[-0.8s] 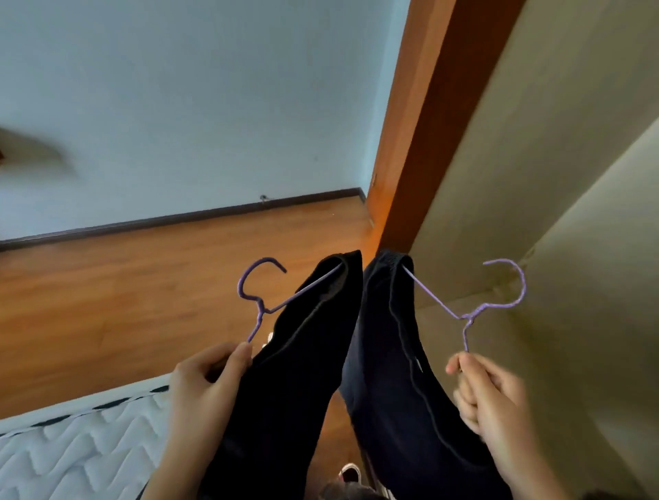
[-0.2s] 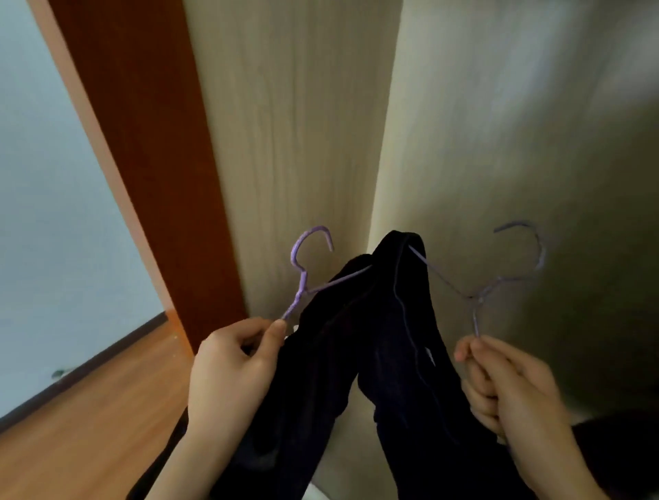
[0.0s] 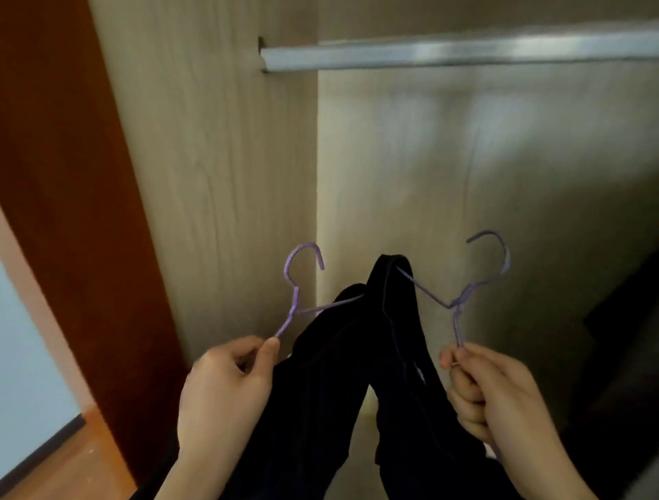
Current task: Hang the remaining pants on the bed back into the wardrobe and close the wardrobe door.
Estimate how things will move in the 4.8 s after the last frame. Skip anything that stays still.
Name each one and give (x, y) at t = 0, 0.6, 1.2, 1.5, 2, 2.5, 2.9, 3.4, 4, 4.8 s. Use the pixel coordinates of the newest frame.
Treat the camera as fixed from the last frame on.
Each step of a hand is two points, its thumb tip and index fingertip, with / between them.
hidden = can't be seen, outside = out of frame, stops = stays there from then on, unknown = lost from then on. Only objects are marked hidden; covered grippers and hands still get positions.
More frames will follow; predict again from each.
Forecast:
black pants on purple hanger: (304, 407) (354, 279) (409, 254) (407, 263) (388, 260) (377, 252) (347, 242) (355, 235) stops
navy pants on purple hanger: (422, 412) (633, 309) (598, 254) (591, 266) (567, 249) (395, 215) (395, 215) (460, 271) (490, 301) (490, 301)
mauve sweater on blue hanger: hidden outside outside outside outside outside outside outside outside (622, 312)
left hand: (274, 335)/(281, 359) (357, 111)/(351, 147) (420, 99)/(411, 126) (417, 119)/(411, 145) (394, 40)/(387, 44) (367, 47)/(366, 54) (365, 46)/(366, 49) stops
right hand: (456, 352)/(447, 371) (545, 156)/(544, 158) (539, 142)/(529, 142) (534, 152)/(523, 153) (548, 78)/(547, 97) (413, 115)/(424, 118) (361, 125)/(367, 125) (523, 132)/(519, 127) (558, 108)/(583, 99) outside

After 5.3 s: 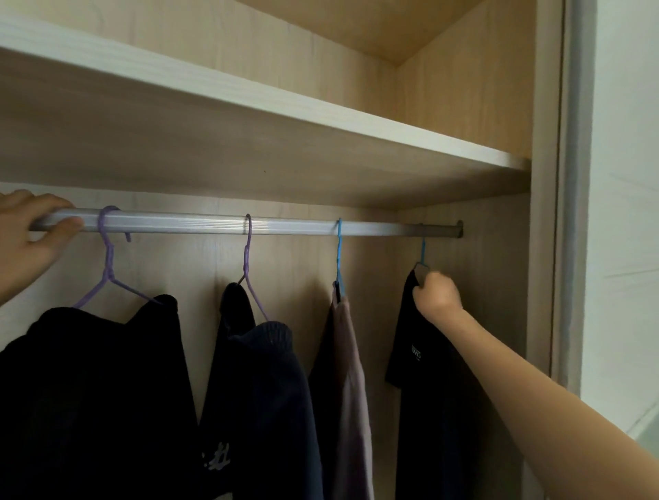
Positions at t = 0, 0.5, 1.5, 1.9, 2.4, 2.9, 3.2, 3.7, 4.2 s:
black shirt on blue hanger: (432, 387) (414, 385) (414, 394) (409, 472) (409, 472) (409, 472) (409, 472) (409, 472) hidden
white sliding wardrobe door: (623, 392) (623, 392) (623, 392) (623, 392) (623, 392) (623, 392) outside outside outside
right hand: (419, 286)/(423, 292) (422, 309)/(417, 285) (397, 287)/(401, 273) outside outside outside outside outside outside

